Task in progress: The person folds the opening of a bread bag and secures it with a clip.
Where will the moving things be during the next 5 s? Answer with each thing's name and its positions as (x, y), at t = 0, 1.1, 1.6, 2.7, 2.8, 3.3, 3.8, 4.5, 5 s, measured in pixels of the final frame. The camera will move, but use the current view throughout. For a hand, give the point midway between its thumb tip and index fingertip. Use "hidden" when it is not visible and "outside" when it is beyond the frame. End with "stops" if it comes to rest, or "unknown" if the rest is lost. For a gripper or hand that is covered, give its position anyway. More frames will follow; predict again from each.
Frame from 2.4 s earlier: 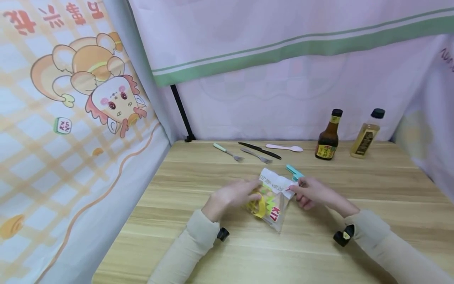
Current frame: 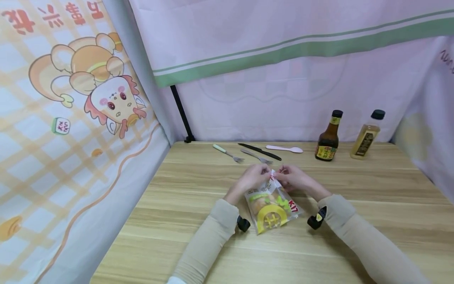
right hand: (270, 174) (274, 185) (276, 186) (273, 172) (273, 172) (274, 172) (274, 173) (273, 174) (271, 176)

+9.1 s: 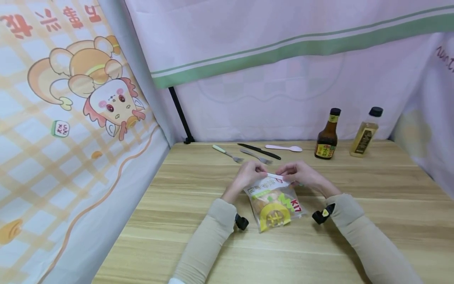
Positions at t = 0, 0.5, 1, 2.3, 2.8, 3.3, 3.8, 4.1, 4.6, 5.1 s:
right hand: (276, 175) (280, 173) (294, 175) (294, 172) (295, 174) (295, 180) (302, 174) (303, 167) (304, 171) (300, 174)

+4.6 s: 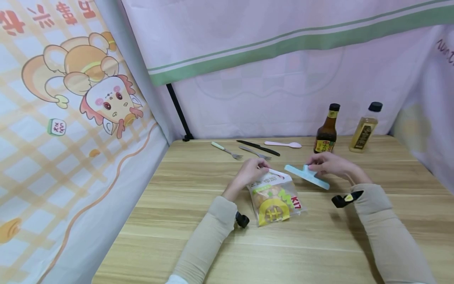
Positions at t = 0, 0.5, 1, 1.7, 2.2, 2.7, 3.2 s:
light blue bag clip: (307, 176) (304, 180) (299, 180) (294, 179) (291, 177) stops
right hand: (303, 167) (299, 171) (295, 173) (290, 170) (287, 169) stops

